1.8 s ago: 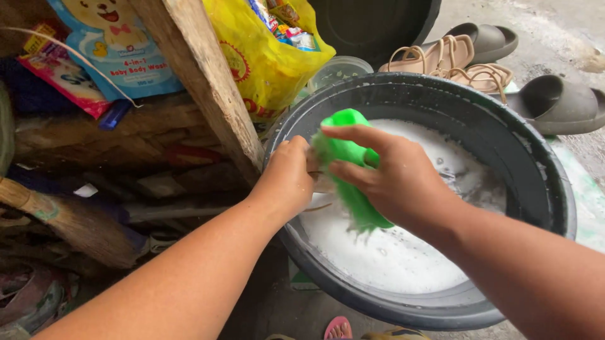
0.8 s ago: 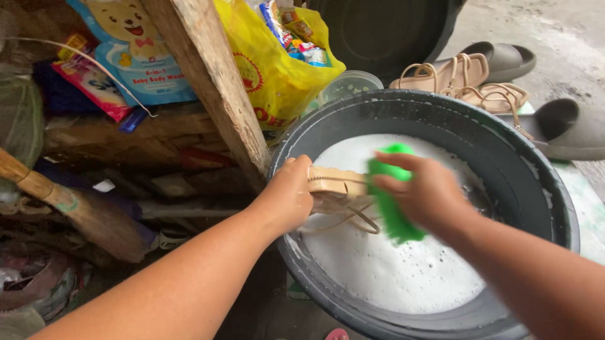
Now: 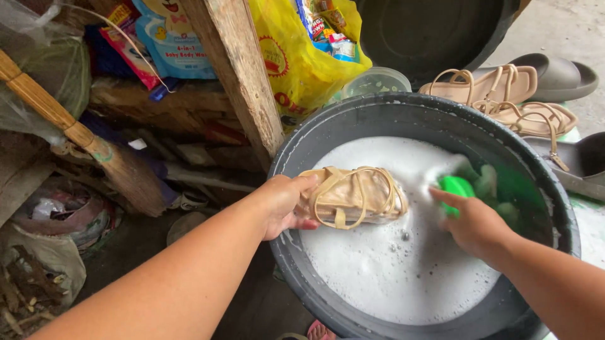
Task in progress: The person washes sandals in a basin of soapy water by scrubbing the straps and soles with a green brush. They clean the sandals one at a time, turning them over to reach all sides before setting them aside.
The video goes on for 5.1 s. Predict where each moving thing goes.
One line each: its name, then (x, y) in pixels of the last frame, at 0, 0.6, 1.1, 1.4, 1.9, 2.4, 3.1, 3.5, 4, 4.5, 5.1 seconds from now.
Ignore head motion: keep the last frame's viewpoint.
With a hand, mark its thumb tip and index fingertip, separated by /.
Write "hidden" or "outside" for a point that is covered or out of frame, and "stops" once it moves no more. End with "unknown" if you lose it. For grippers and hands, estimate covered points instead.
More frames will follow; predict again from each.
beige strappy sandal: (352, 196) (341, 206) (336, 216) (338, 216) (364, 199) (333, 175) (355, 182) (357, 184) (358, 180) (303, 187) (332, 197)
green scrub brush: (458, 196) (377, 216) (367, 218) (370, 221) (469, 194) (375, 157) (436, 181) (445, 179) (324, 197) (339, 199) (384, 222)
left hand: (314, 178)/(320, 191) (319, 183)/(331, 198) (316, 175)/(327, 202) (317, 179)/(326, 204) (317, 221)/(339, 177) (326, 174)/(313, 176) (323, 199)/(317, 182) (326, 188)/(321, 189) (298, 168)/(318, 176) (293, 162)/(315, 170) (300, 165)/(309, 173)
right hand: (444, 214)/(435, 182) (355, 204)/(357, 195) (348, 210)/(346, 197) (352, 211)/(351, 199) (454, 193)/(446, 171) (361, 156)/(363, 131) (393, 169)/(397, 156) (425, 175)/(425, 152) (326, 206)/(319, 167) (328, 201)/(331, 176) (365, 216)/(364, 189)

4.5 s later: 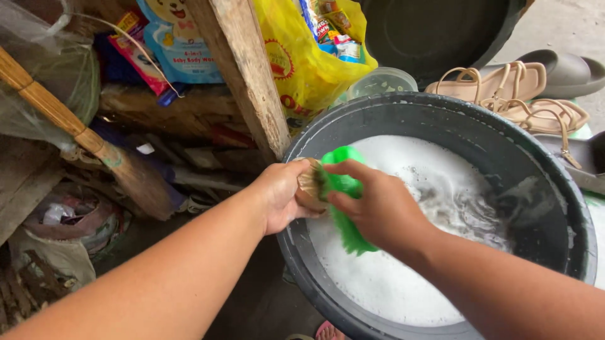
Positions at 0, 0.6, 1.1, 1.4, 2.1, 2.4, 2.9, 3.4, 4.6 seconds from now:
beige strappy sandal: (314, 187) (342, 197) (353, 175) (347, 176) (348, 201) (354, 179) (325, 176) (319, 181) (361, 191)
green scrub brush: (350, 198) (395, 221) (413, 174) (407, 182) (473, 213) (418, 172) (362, 182) (356, 185) (462, 223)
left hand: (304, 163)/(324, 171) (310, 166)/(319, 174) (319, 172)/(321, 153) (317, 175)/(318, 156) (325, 180)/(324, 178) (332, 170)/(331, 148) (328, 177)/(332, 158) (332, 168)/(334, 159) (315, 185)/(317, 160)
right hand: (339, 201)/(341, 176) (376, 215)/(374, 188) (392, 172)/(393, 150) (384, 171)/(388, 155) (459, 222)/(450, 192) (402, 177)/(402, 148) (346, 176)/(352, 156) (344, 180)/(352, 160) (444, 209)/(449, 184)

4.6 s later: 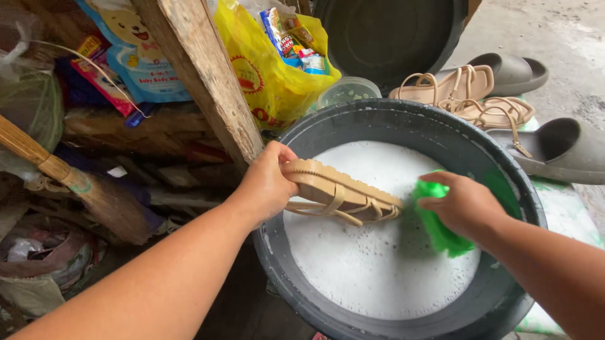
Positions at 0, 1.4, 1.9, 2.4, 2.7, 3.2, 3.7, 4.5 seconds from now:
beige strappy sandal: (342, 191) (303, 194) (333, 203) (337, 181) (311, 177) (295, 182) (304, 191) (327, 190)
green scrub brush: (439, 215) (338, 198) (438, 182) (358, 148) (337, 159) (331, 179) (354, 203) (378, 170)
left hand: (297, 188)/(298, 164) (294, 173)/(293, 162) (297, 190)/(298, 175) (322, 150)/(316, 104) (307, 167)/(297, 116) (295, 181)/(291, 134) (281, 201)/(286, 175) (295, 176)/(296, 162)
right hand: (421, 203)/(425, 179) (325, 190)/(329, 176) (433, 212)/(436, 165) (338, 151)/(350, 79) (331, 166)/(347, 103) (322, 177)/(337, 116) (345, 198)/(358, 145) (359, 186)/(373, 131)

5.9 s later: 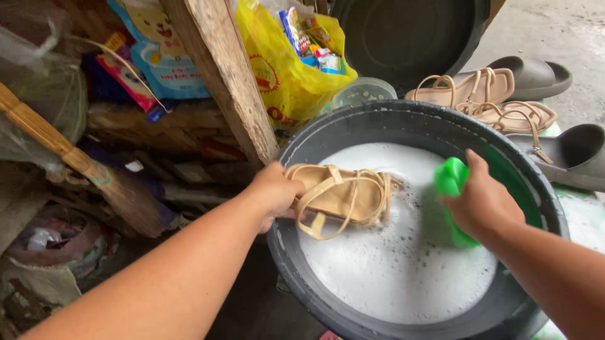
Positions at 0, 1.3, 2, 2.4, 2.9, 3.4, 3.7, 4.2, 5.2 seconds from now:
beige strappy sandal: (340, 194) (308, 222) (336, 210) (346, 211) (330, 210) (347, 177) (406, 150) (369, 169) (365, 194)
green scrub brush: (457, 200) (337, 220) (375, 217) (388, 224) (364, 224) (470, 203) (447, 193) (434, 148) (380, 163)
left hand: (305, 190)/(303, 177) (303, 165)/(326, 204) (319, 167)/(329, 195) (323, 162)/(330, 190) (324, 158)/(327, 182) (300, 168)/(308, 170) (336, 186)/(339, 167) (359, 123)/(358, 121) (343, 137)/(339, 140)
right hand: (435, 199)/(462, 151) (319, 218)/(325, 167) (348, 215)/(361, 165) (364, 220)/(378, 171) (345, 219)/(359, 167) (454, 169)/(465, 155) (455, 143)/(445, 157) (410, 152)/(412, 118) (356, 148)/(375, 142)

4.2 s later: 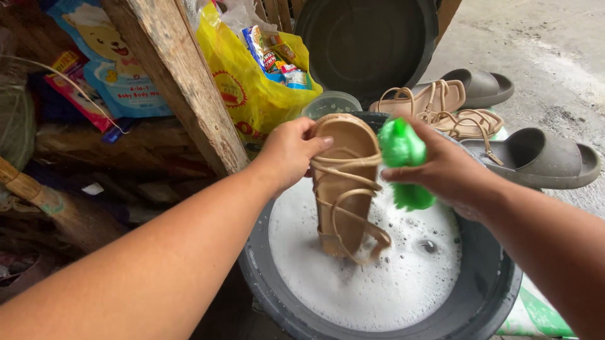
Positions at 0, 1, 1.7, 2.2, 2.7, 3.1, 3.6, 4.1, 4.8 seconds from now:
beige strappy sandal: (346, 184) (343, 209) (348, 205) (356, 192) (346, 201) (338, 215) (305, 206) (323, 207) (325, 210)
green scrub brush: (405, 162) (356, 179) (360, 160) (392, 142) (408, 169) (431, 224) (345, 203) (372, 208) (392, 186)
left hand: (334, 141)/(333, 138) (319, 155)/(316, 157) (333, 153)/(332, 143) (332, 157)/(334, 145) (316, 169)/(309, 156) (288, 202)/(289, 185) (284, 201)/(294, 187) (284, 211)/(297, 197) (289, 195)/(288, 192)
right hand: (383, 168)/(383, 134) (333, 166)/(350, 159) (336, 146)/(367, 135) (361, 134)/(382, 131) (389, 158)/(403, 158) (424, 235)/(446, 212) (337, 206)/(343, 147) (348, 203)/(360, 151) (379, 186)/(399, 130)

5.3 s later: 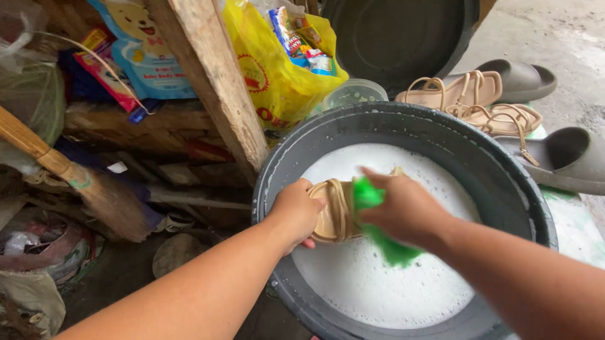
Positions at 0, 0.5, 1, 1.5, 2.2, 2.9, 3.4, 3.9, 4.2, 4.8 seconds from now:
beige strappy sandal: (342, 210) (345, 210) (372, 183) (322, 181) (349, 190) (375, 177) (361, 182) (358, 187) (340, 195) (348, 197)
green scrub brush: (380, 219) (383, 223) (452, 214) (361, 172) (431, 197) (332, 188) (333, 203) (312, 209) (387, 193) (451, 204)
left hand: (323, 198)/(320, 195) (323, 198)/(319, 189) (335, 210)/(337, 185) (326, 158)/(321, 154) (323, 172)/(319, 170) (308, 160)/(323, 178) (299, 164)/(309, 183) (294, 164)/(307, 189) (290, 157)/(317, 183) (296, 167)/(309, 184)
right hand: (370, 216)/(372, 165) (369, 218)/(370, 165) (442, 226)/(474, 182) (356, 170)/(375, 103) (403, 184)/(427, 138) (332, 191)/(355, 123) (328, 212)/(339, 145) (312, 216)/(325, 141) (367, 195)/(386, 140) (440, 216)/(465, 165)

